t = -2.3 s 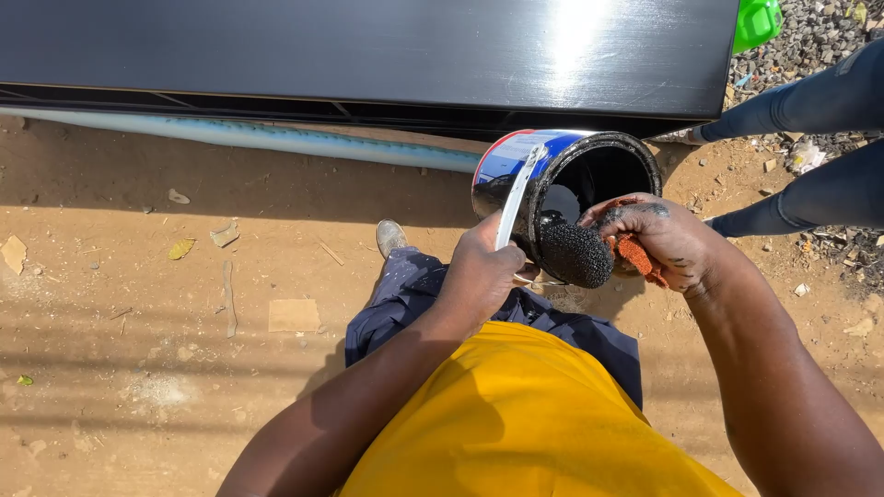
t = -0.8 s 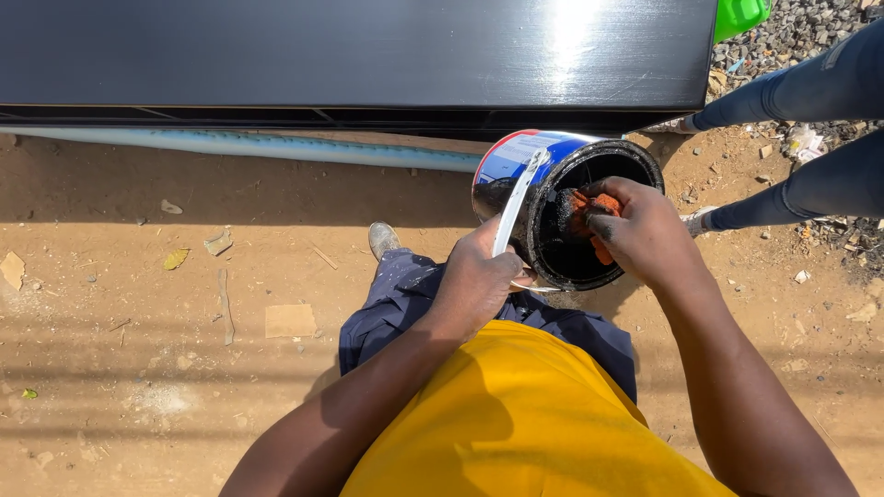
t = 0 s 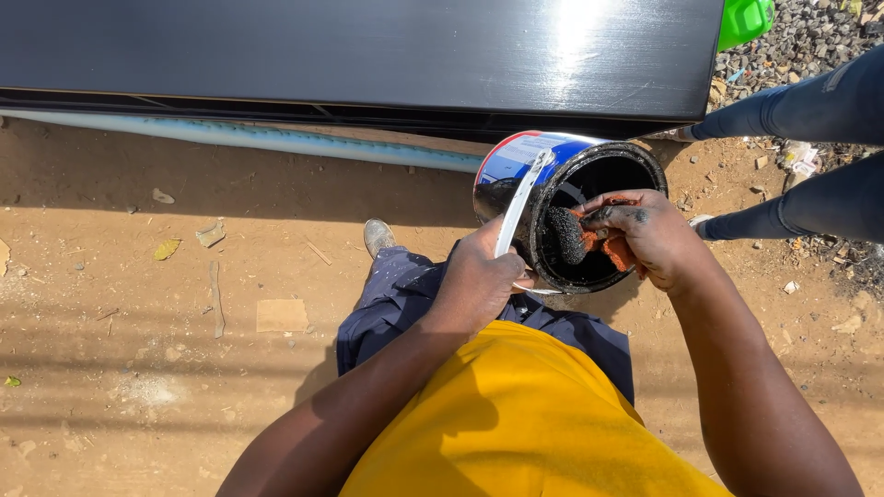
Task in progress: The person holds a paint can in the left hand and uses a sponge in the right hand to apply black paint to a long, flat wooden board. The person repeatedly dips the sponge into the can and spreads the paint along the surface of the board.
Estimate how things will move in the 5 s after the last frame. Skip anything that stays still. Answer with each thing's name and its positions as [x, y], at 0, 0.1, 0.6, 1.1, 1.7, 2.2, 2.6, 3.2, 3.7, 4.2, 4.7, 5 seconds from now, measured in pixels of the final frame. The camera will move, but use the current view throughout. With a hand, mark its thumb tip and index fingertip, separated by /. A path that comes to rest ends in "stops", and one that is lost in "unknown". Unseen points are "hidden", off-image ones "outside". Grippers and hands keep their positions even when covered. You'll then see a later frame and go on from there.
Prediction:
blue paint can: [569, 207] [568, 204] [575, 189] [594, 169] [588, 81] [592, 6] outside [681, 0] outside outside outside outside
orange cloth-wrapped sponge with black tip: [586, 237] [592, 237] [591, 241] [595, 214] [591, 115] [610, 50] [665, 53] [711, 58] [680, 95] [637, 41] [642, 35] [694, 5]
left hand: [515, 263]/[507, 211] [517, 259]/[508, 209] [525, 246]/[515, 195] [545, 218]/[530, 171] [543, 120]/[532, 84] [537, 44]/[545, 17] [585, 29]/[582, 8] [653, 61]/[604, 41] [613, 65]/[563, 44] [529, 65]/[497, 36] [549, 47]/[520, 23] [592, 19]/[552, 5]
right hand: [598, 222]/[580, 213] [596, 222]/[584, 210] [593, 223]/[584, 212] [605, 202]/[593, 190] [586, 137]/[598, 112] [618, 45]/[611, 45] [683, 55]/[670, 22] [710, 49]/[693, 40] [686, 79]/[658, 70] [647, 43]/[628, 33] [658, 30]/[655, 11] outside

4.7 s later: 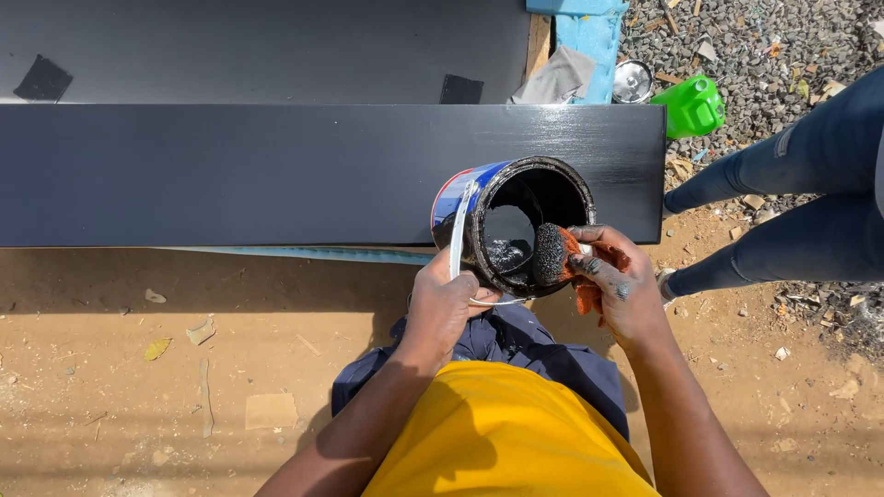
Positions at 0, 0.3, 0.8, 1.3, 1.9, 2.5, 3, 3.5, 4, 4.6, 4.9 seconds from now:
blue paint can: [515, 225] [550, 195] [530, 171] [521, 176] [555, 178] [527, 185] [523, 196] [523, 197] stops
orange cloth-wrapped sponge with black tip: [565, 260] [613, 219] [670, 187] [630, 240] [636, 240] [643, 237] [646, 228] [640, 226] [638, 226] [635, 224] [625, 227]
left hand: [477, 287]/[456, 241] [518, 250]/[488, 214] [510, 242]/[479, 209] [506, 249]/[480, 211] [534, 251]/[511, 206] [504, 273]/[479, 232] [500, 277]/[470, 244] [503, 273]/[467, 249] [502, 277]/[469, 250] [502, 279]/[473, 246] [497, 278]/[465, 251]
right hand: [578, 260]/[575, 237] [622, 206]/[617, 195] [679, 178]/[674, 164] [639, 237]/[633, 228] [643, 235]/[637, 226] [651, 226]/[643, 218] [657, 219]/[656, 214] [654, 215]/[651, 210] [651, 218]/[645, 208] [650, 218]/[633, 200] [634, 216]/[618, 200]

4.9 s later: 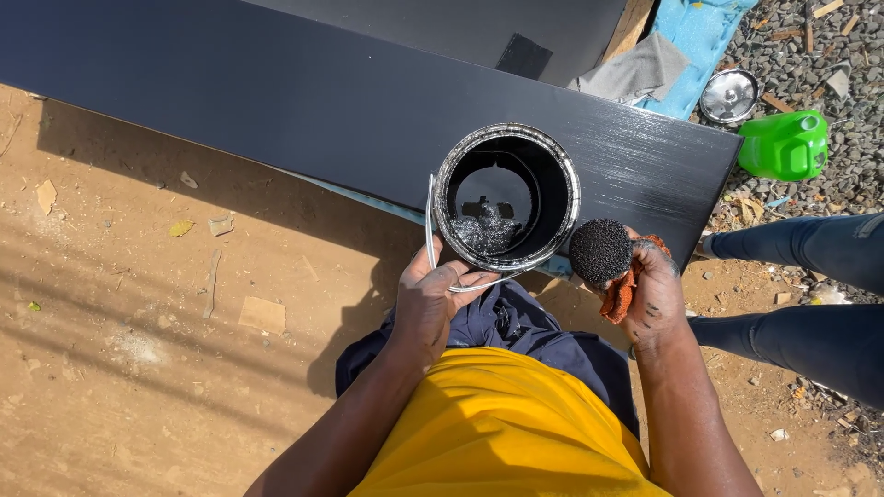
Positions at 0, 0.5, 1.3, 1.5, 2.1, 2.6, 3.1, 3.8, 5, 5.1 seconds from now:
blue paint can: [506, 197] [521, 200] [523, 201] [528, 200] [530, 206] [530, 203] [536, 204] [535, 211] [528, 217] [526, 217]
orange cloth-wrapped sponge with black tip: [606, 264] [602, 255] [579, 230] [540, 211] [524, 211] [531, 213] [536, 232] [534, 236] [542, 250] [537, 243]
left hand: [453, 273]/[438, 233] [467, 277]/[449, 231] [478, 269]/[465, 228] [483, 275]/[466, 232] [487, 274]/[477, 225] [488, 271]/[480, 222] [497, 270]/[484, 226] [497, 274]/[485, 229] [490, 280]/[475, 238] [489, 281]/[475, 237]
right hand: [620, 255]/[610, 232] [609, 254]/[602, 212] [605, 223]/[591, 195] [539, 229]/[546, 188] [532, 199]/[536, 198] [531, 209]/[531, 218] [532, 216]/[522, 216] [535, 231]/[529, 231] [558, 242]/[541, 226] [545, 241]/[531, 225]

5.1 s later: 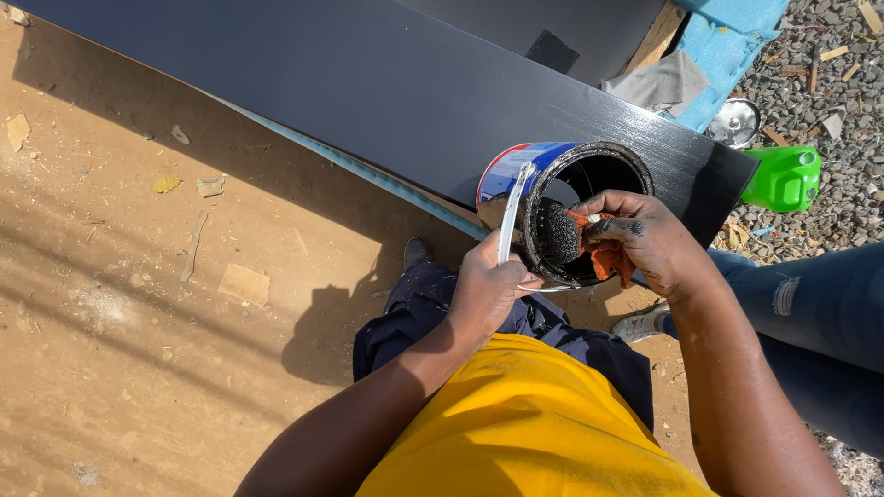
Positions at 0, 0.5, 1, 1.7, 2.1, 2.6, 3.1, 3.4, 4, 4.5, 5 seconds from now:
blue paint can: [565, 210] [565, 210] [566, 209] [561, 204] [553, 199] [560, 192] [591, 214] [598, 238] [571, 235] [521, 234] [520, 249]
orange cloth-wrapped sponge with black tip: [577, 236] [567, 236] [592, 252] [562, 251] [567, 261] [597, 286] [610, 305] [624, 308] [594, 287] [540, 281] [668, 316]
left hand: [521, 270]/[507, 225] [520, 268]/[504, 225] [520, 270]/[510, 222] [517, 263]/[499, 217] [504, 257]/[485, 219] [502, 249]/[491, 204] [524, 262]/[538, 211] [530, 275]/[547, 229] [504, 272]/[522, 224] [452, 273]/[474, 227] [461, 297]/[475, 251]
right hand: [586, 235]/[573, 217] [565, 230]/[566, 215] [601, 236]/[579, 218] [576, 234]/[559, 230] [577, 250]/[564, 254] [618, 292]/[604, 255] [616, 307]/[616, 300] [641, 325]/[637, 310] [611, 289]/[604, 288] [553, 284]/[552, 284] [668, 314]/[685, 319]

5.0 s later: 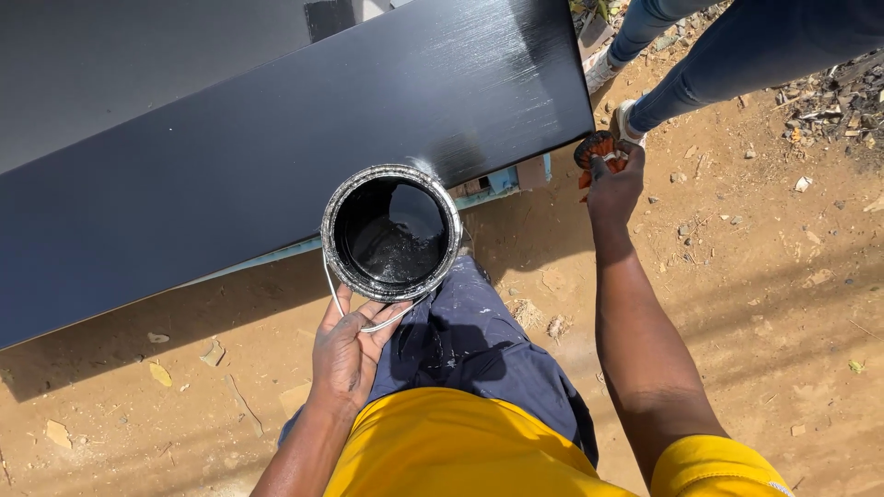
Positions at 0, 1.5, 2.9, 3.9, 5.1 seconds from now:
blue paint can: [391, 233] [322, 264] [226, 337] [163, 358] [132, 371]
orange cloth-wrapped sponge with black tip: [598, 153] [518, 204] [324, 258] [263, 263] [303, 265]
left hand: [372, 320]/[358, 268] [311, 346]/[289, 307] [228, 410]/[214, 374] [160, 427]/[154, 392] [117, 436]/[128, 405]
right hand: [596, 151]/[615, 143] [527, 196]/[525, 191] [324, 255]/[326, 255] [261, 271]/[273, 273] [302, 256]/[304, 255]

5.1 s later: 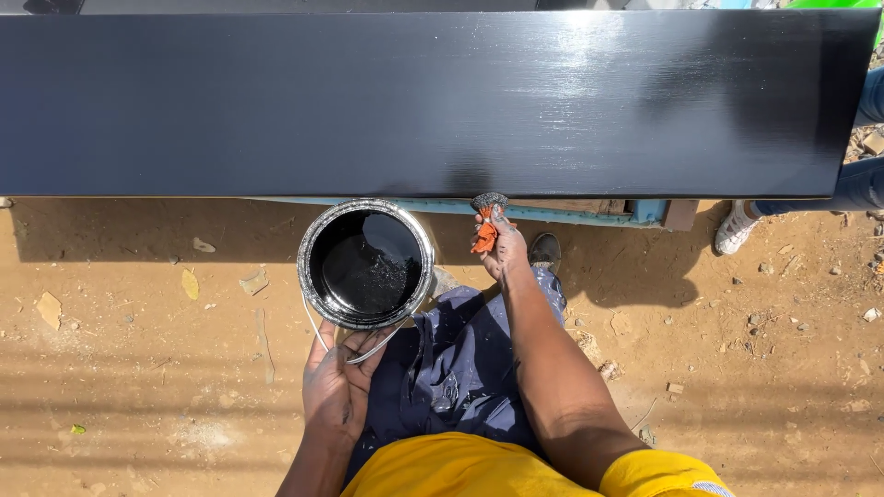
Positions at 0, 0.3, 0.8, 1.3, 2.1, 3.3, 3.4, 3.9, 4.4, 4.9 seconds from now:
blue paint can: [365, 264] [332, 275] [336, 270] [389, 271] [478, 277] [485, 272] [495, 267] [607, 229] [720, 177] [741, 151]
orange cloth-wrapped sponge with black tip: [486, 221] [389, 214] [478, 225] [510, 248] [487, 248] [551, 284] [556, 278] [638, 253] [745, 191] [793, 213]
left hand: [345, 328]/[337, 300] [321, 350]/[306, 315] [329, 349]/[313, 310] [370, 351]/[345, 310] [450, 363]/[432, 301] [463, 352]/[438, 294] [475, 343]/[449, 287] [594, 309]/[542, 255] [711, 259]/[634, 211] [733, 243]/[646, 198]
right hand: [492, 211]/[489, 211] [394, 213]/[399, 224] [477, 231]/[484, 223] [520, 250]/[519, 231] [497, 253]/[492, 245] [560, 269]/[546, 252] [571, 270]/[557, 250] [650, 246]/[620, 224] [768, 187]/[735, 163] [808, 201]/[778, 192]

